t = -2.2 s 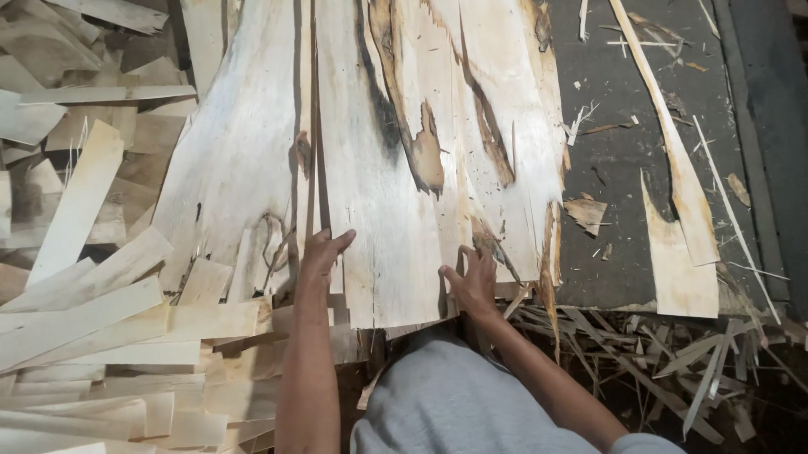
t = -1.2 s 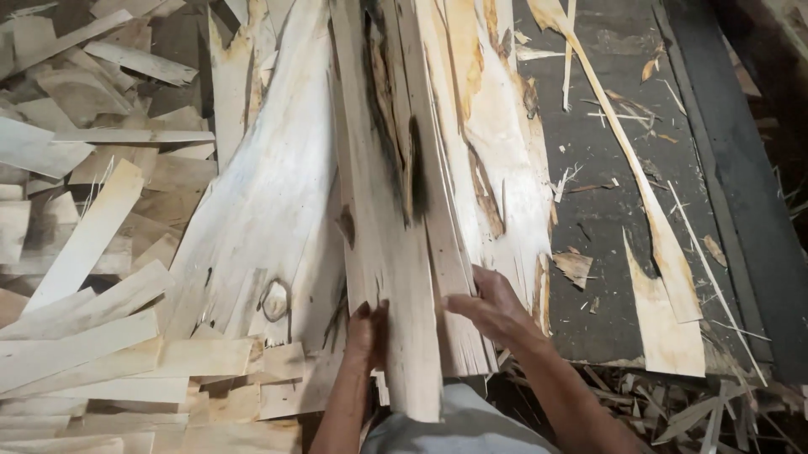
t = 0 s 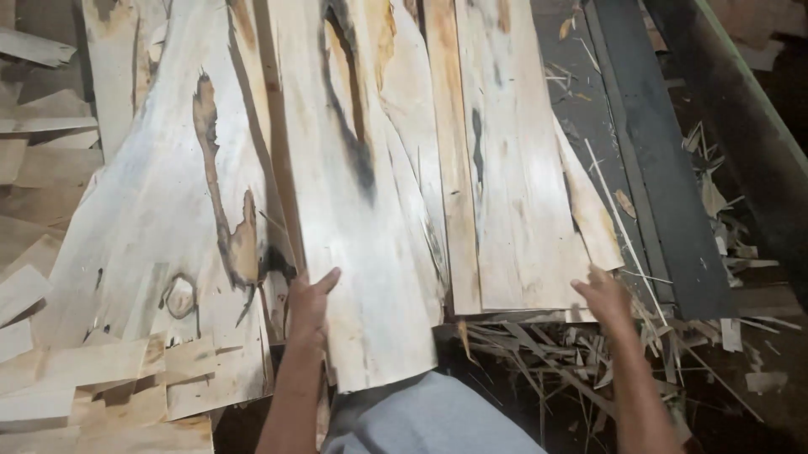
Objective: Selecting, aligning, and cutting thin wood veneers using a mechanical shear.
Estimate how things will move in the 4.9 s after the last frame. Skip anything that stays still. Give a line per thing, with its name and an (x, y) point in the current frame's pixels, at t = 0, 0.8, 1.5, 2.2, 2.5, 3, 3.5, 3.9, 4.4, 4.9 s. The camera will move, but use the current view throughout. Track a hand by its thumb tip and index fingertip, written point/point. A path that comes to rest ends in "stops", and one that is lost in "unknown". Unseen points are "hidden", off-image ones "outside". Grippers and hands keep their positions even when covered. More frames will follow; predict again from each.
veneer sheet with black oval scar: (353, 202) (336, 216) stops
pale veneer sheets with short dark streak: (515, 164) (527, 167) (537, 147) (631, 146) (641, 145) (653, 141) (721, 123) (670, 134) (525, 154) (530, 149)
left hand: (339, 270)/(330, 267) (459, 321)/(448, 306) (462, 308)/(456, 291) (487, 263)/(457, 235) (488, 250)/(458, 231) (498, 298)/(501, 308) (572, 282)/(539, 248) (569, 280)/(536, 245) (543, 278)/(521, 251) (565, 311)/(550, 313)
right hand: (576, 284)/(595, 267) (488, 291)/(499, 260) (579, 239)/(582, 239) (698, 265)/(699, 256) (686, 270)/(683, 266) (743, 248)/(753, 239) outside (779, 247)/outside (576, 286)/(574, 253) (619, 275)/(608, 257)

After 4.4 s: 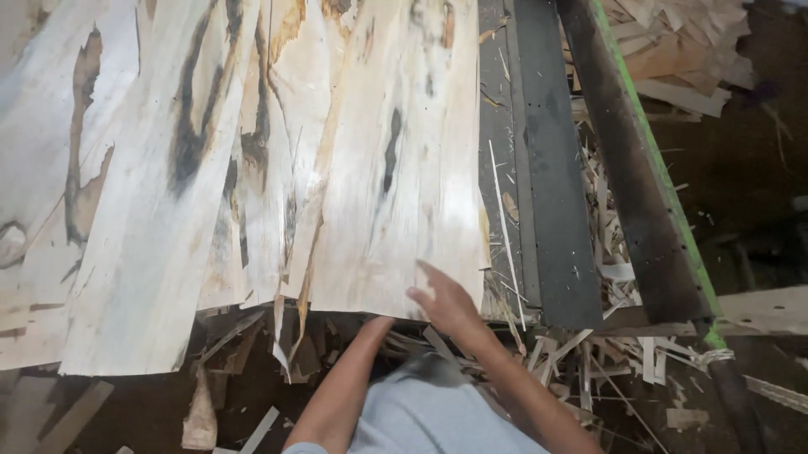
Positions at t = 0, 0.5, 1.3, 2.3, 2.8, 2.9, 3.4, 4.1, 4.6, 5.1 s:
pale veneer sheets with short dark streak: (410, 164) (403, 157) (342, 113) (321, 100) (294, 107) (293, 121) (231, 153) (243, 137) stops
stack of yellow-stained veneer sheets: hidden hidden (423, 182) (407, 174) (425, 197) (420, 197) (424, 140) (443, 188) (491, 233) (506, 241)
left hand: (419, 289)/(404, 260) (405, 317)/(400, 319) (268, 194)/(252, 188) (255, 202)/(247, 196) (186, 209)/(181, 199) (193, 226)/(192, 218) (152, 272)/(151, 270) (331, 304)/(312, 282) (409, 327)/(411, 320) (456, 337)/(450, 311)
right hand: (408, 291)/(422, 260) (457, 286)/(462, 271) (427, 276)/(443, 278) (418, 271)/(424, 260) (472, 325)/(472, 315) (469, 323)/(469, 313) (461, 239)/(467, 233) (498, 315)/(493, 308) (559, 363)/(544, 348) (521, 380)/(515, 366)

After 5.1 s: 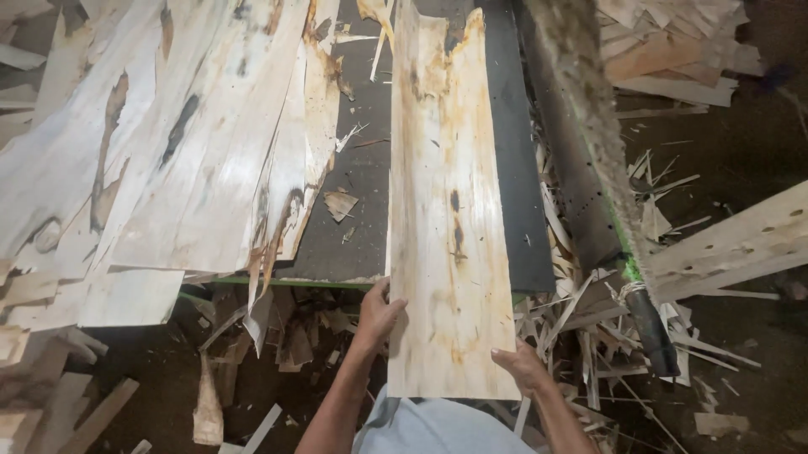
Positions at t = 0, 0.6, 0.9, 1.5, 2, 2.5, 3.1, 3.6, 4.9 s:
stack of yellow-stained veneer sheets: (444, 208) (448, 214) (471, 221) (490, 203) (478, 200) (494, 201) (441, 209) (450, 194) (479, 196)
left hand: (403, 300)/(399, 278) (396, 310)/(393, 299) (433, 320)/(426, 308) (446, 293)/(445, 295) (426, 305)/(406, 291) (461, 293)/(458, 279) (380, 308)/(386, 302) (415, 311)/(404, 291) (437, 305)/(430, 287)
right hand: (493, 350)/(492, 339) (518, 367)/(516, 351) (547, 364)/(545, 349) (563, 336)/(576, 310) (542, 337)/(538, 323) (534, 300)/(528, 266) (485, 316)/(510, 286) (536, 326)/(535, 315) (615, 335)/(613, 297)

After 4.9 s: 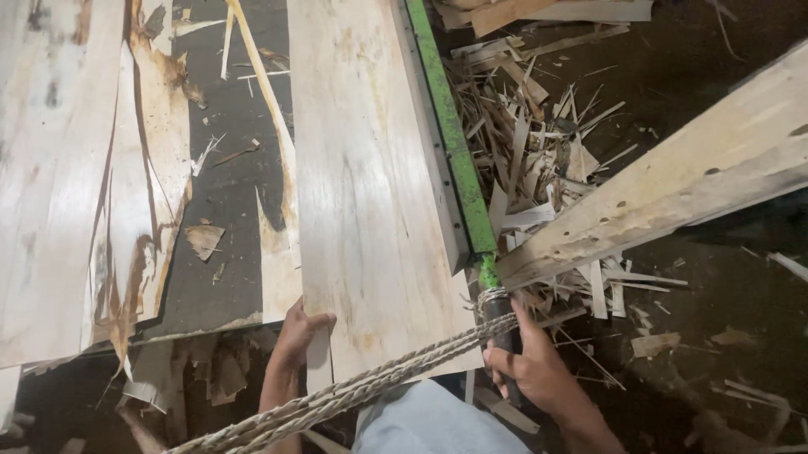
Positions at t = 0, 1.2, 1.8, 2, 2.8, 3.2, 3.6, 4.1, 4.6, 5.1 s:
stack of yellow-stained veneer sheets: (369, 189) (378, 195) (383, 197) (383, 199) (353, 183) (384, 183) (372, 165) (376, 177) (383, 207) (390, 211)
green shear blade arm with handle: (448, 113) (466, 126) (463, 118) (460, 143) (447, 156) (467, 158) (453, 140) (444, 108) (443, 118) (453, 120)
left hand: (332, 319)/(329, 298) (344, 315)/(335, 294) (348, 308)/(341, 285) (349, 311)/(343, 288) (335, 273)/(329, 256) (345, 261)/(343, 244) (349, 257)/(341, 239) (354, 298)/(346, 274) (361, 333)/(357, 310) (369, 330)/(364, 308)
right hand: (483, 349)/(492, 299) (497, 352)/(500, 306) (512, 349)/(516, 302) (488, 350)/(501, 310) (472, 366)/(499, 322) (481, 361)/(503, 317) (492, 349)/(499, 316) (489, 344)/(499, 307) (480, 341)/(486, 316) (473, 339)/(485, 307)

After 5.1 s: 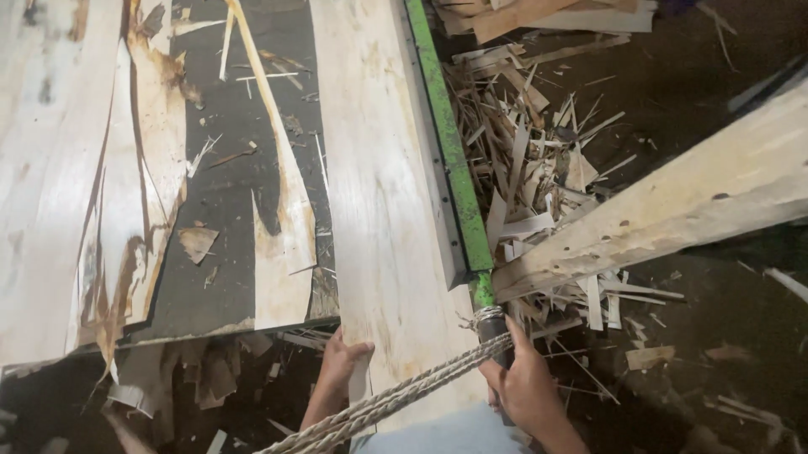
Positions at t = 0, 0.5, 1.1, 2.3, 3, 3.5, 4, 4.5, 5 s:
stack of yellow-stained veneer sheets: (385, 221) (361, 220) (348, 218) (371, 212) (368, 202) (373, 181) (378, 163) (370, 159) (390, 173)
green shear blade arm with handle: (444, 126) (425, 137) (432, 133) (437, 140) (425, 129) (426, 113) (446, 142) (458, 146) (459, 150)
left hand: (370, 346)/(364, 322) (364, 339)/(356, 321) (359, 345)/(342, 328) (363, 336)/(354, 313) (365, 322)/(360, 306) (364, 269)/(360, 251) (368, 249)/(363, 231) (365, 244)/(363, 236) (376, 250)/(373, 245)
right hand: (476, 356)/(488, 320) (473, 359)/(494, 315) (468, 363)/(489, 312) (476, 355)/(494, 311) (473, 345)/(488, 299) (495, 336)/(502, 295) (491, 340)/(500, 302) (475, 328)/(498, 291) (490, 328)/(499, 295)

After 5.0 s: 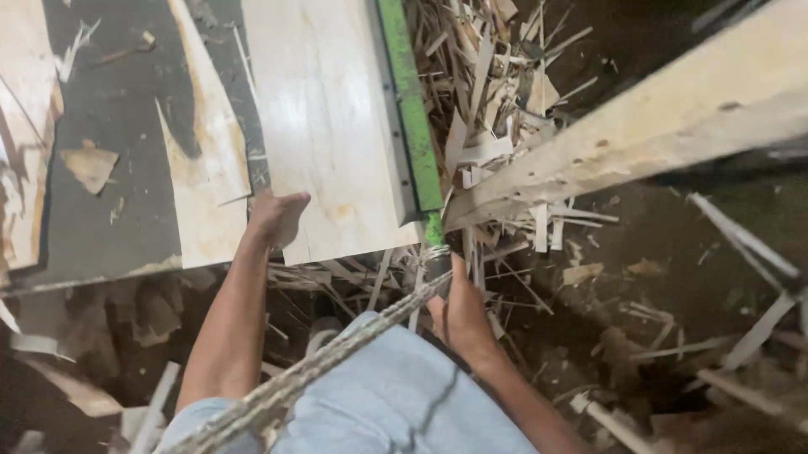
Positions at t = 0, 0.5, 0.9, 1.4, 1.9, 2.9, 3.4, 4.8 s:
stack of yellow-stained veneer sheets: (322, 101) (306, 98) (308, 103) (326, 145) (321, 134) (294, 130) (321, 118) (321, 87)
green shear blade arm with handle: (404, 82) (383, 51) (367, 3) (374, 21) (379, 40) (389, 55) (385, 63) (395, 85)
left hand: (305, 195)/(301, 187) (299, 188)/(297, 176) (305, 233)/(294, 211) (324, 300)/(316, 275) (330, 269)/(323, 248) (331, 277)/(324, 258) (341, 273)/(327, 251) (342, 193)/(331, 180)
right hand: (424, 291)/(436, 256) (423, 288)/(433, 271) (431, 296)/(439, 267) (426, 308)/(434, 274) (407, 310)/(414, 281) (404, 324)/(436, 274) (405, 310)/(430, 272) (417, 310)/(440, 276)

